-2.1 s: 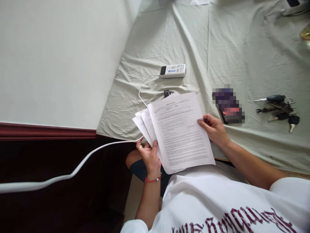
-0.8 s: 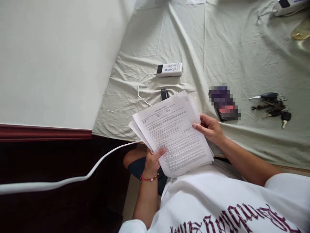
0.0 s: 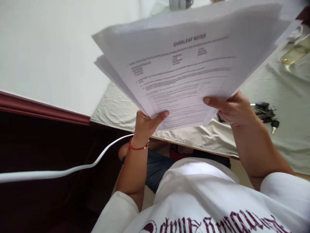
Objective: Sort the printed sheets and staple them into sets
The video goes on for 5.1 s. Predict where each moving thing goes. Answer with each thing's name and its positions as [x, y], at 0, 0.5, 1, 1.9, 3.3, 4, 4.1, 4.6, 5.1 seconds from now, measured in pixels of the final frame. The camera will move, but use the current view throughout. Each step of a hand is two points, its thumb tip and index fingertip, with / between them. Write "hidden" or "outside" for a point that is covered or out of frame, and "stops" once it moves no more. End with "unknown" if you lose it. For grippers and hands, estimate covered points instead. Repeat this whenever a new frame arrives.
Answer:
stack of printed sheets: [186, 74] [185, 101] [192, 105] [193, 113] [191, 135] [189, 134] [191, 135] [191, 134] [191, 129]
left hand: [169, 113]/[160, 99] [173, 125]/[162, 109] [169, 129]/[157, 116] [171, 132]/[166, 124] [171, 127]/[172, 130] [164, 113]/[167, 114] [166, 114]/[169, 116] [165, 111]/[162, 108] [165, 109]/[166, 111]
right hand: [204, 102]/[202, 89] [195, 120]/[191, 106] [191, 120]/[188, 106] [193, 126]/[187, 115] [203, 127]/[199, 132] [205, 126]/[198, 128] [205, 122]/[200, 125] [201, 120]/[198, 123] [202, 118]/[201, 123]

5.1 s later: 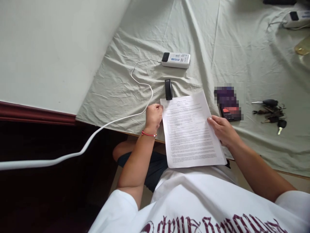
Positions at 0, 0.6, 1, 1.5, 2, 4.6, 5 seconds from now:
stack of printed sheets: [191, 130] [193, 133] [188, 134] [191, 134] [192, 134] [186, 136] [186, 137]
left hand: [162, 107]/[164, 110] [161, 108]/[164, 112] [161, 107]/[164, 111] [161, 107]/[163, 112] [165, 112]/[165, 119] [164, 118]/[163, 124] [165, 118]/[162, 123]
right hand: [205, 119]/[202, 124] [162, 79]/[160, 69] [160, 84]/[158, 84] stops

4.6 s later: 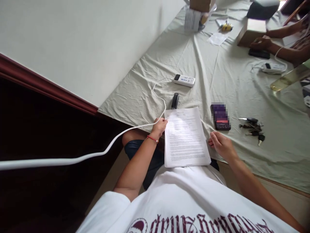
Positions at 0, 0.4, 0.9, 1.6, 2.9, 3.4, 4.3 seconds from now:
stack of printed sheets: [186, 137] [185, 137] [190, 134] [189, 131] [185, 123] [182, 122] [186, 127]
left hand: [169, 120]/[168, 124] [170, 120]/[167, 124] [160, 115]/[162, 114] [161, 118]/[163, 113] [168, 133]/[165, 135] [162, 130]/[162, 138] [166, 135]/[166, 140]

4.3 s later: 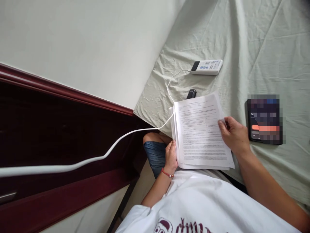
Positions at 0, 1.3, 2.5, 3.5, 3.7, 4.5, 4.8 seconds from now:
stack of printed sheets: [201, 133] [206, 140] [201, 131] [199, 134] [197, 134] stops
left hand: [176, 140]/[178, 143] [174, 141]/[174, 143] [172, 139]/[171, 138] [172, 139]/[175, 141] [177, 142]/[175, 144] [174, 141]/[170, 141] [173, 140]/[172, 142]
right hand: [220, 122]/[221, 126] [220, 129]/[216, 130] [220, 123]/[222, 126] [216, 126]/[220, 131] [215, 126]/[222, 131] [214, 124]/[213, 126] [214, 125]/[212, 126]

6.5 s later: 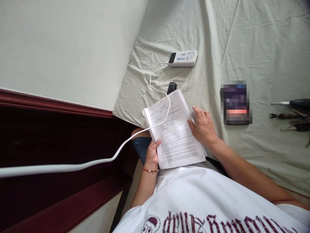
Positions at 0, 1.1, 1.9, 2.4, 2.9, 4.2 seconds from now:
stack of printed sheets: [174, 131] hidden [210, 124] [199, 147] [196, 155] [201, 129]
left hand: [162, 140]/[160, 136] [179, 140]/[177, 142] [177, 135]/[173, 119] [172, 153]/[176, 136] [176, 148]/[179, 139] [182, 121]/[185, 122]

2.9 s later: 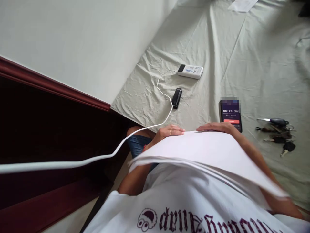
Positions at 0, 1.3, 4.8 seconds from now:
stack of printed sheets: [199, 150] [201, 131] [191, 133]
left hand: [181, 142]/[184, 135] [185, 121]/[187, 123] [175, 119]/[173, 123]
right hand: [208, 136]/[199, 131] [216, 129]/[209, 132] [205, 111]/[206, 101]

